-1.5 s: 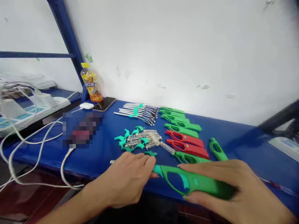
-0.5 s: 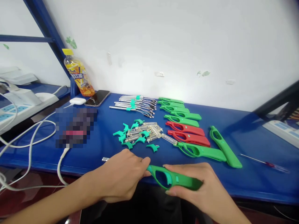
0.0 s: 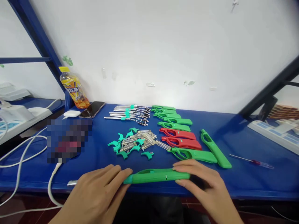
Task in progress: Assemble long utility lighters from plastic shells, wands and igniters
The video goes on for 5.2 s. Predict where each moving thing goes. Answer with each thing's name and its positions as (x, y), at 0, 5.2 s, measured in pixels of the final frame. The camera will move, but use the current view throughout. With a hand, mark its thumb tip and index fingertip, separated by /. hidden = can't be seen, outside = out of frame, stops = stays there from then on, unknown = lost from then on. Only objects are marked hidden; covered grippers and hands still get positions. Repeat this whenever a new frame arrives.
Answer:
green utility lighter with metal wand: (138, 178) (140, 172)
screwdriver with purple and red handle: (256, 162) (212, 148)
left hand: (128, 181)/(135, 173) (175, 159)/(182, 156)
right hand: (176, 177)/(173, 172) (216, 131)/(214, 143)

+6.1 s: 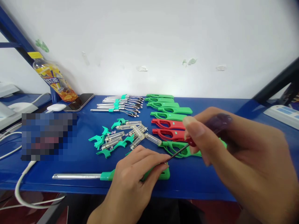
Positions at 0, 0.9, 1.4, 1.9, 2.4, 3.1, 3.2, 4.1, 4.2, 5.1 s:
green utility lighter with metal wand: (110, 176) (112, 176) (112, 176) (106, 172) (101, 174) (100, 176) stops
screwdriver with purple and red handle: (192, 141) (179, 154) (177, 156) (170, 154) (158, 157) (157, 154) (158, 153) (160, 158) (160, 160) (159, 157)
left hand: (165, 164)/(174, 160) (166, 162)/(174, 161) (167, 168)/(177, 161) (155, 176)/(162, 169) (151, 174)/(158, 170) (151, 174)/(158, 169) (151, 174)/(158, 169) (152, 176)/(158, 169) stops
right hand: (184, 122)/(193, 147) (179, 142)/(171, 153) (173, 146)/(169, 152) (171, 143)/(160, 151) (150, 150)/(155, 154) (164, 136)/(155, 147) (164, 131)/(154, 144) (165, 140)/(167, 150) (159, 150)/(177, 150) (158, 150)/(165, 146)

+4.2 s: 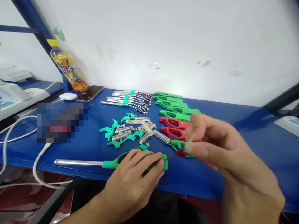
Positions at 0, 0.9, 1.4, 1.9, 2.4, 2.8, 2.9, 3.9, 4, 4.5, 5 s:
screwdriver with purple and red handle: (181, 153) (180, 151) (175, 153) (176, 156) (177, 155) (182, 150) (182, 152) (176, 155) (175, 158) (176, 153) (177, 154)
right hand: (183, 143)/(196, 146) (181, 144)/(186, 141) (183, 135)/(178, 149) (180, 150)/(179, 153) (181, 154)/(184, 154) (179, 139)/(191, 142) (189, 145)/(186, 155) (186, 138)/(178, 157) (180, 147)/(180, 162) (173, 142)/(191, 148) (180, 154)/(181, 158)

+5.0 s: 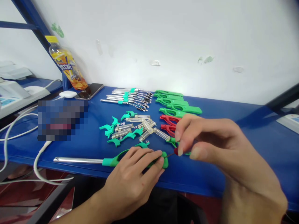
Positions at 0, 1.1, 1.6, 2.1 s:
green utility lighter with metal wand: (112, 162) (112, 162) (113, 163) (126, 159)
screwdriver with purple and red handle: (177, 151) (266, 134) (246, 135) (246, 135)
left hand: (162, 166)/(167, 161) (160, 165)/(169, 160) (145, 173)/(170, 162) (98, 170)/(138, 152)
right hand: (180, 150)/(181, 156) (275, 136)/(291, 133) (260, 134)/(267, 141) outside/(296, 128)

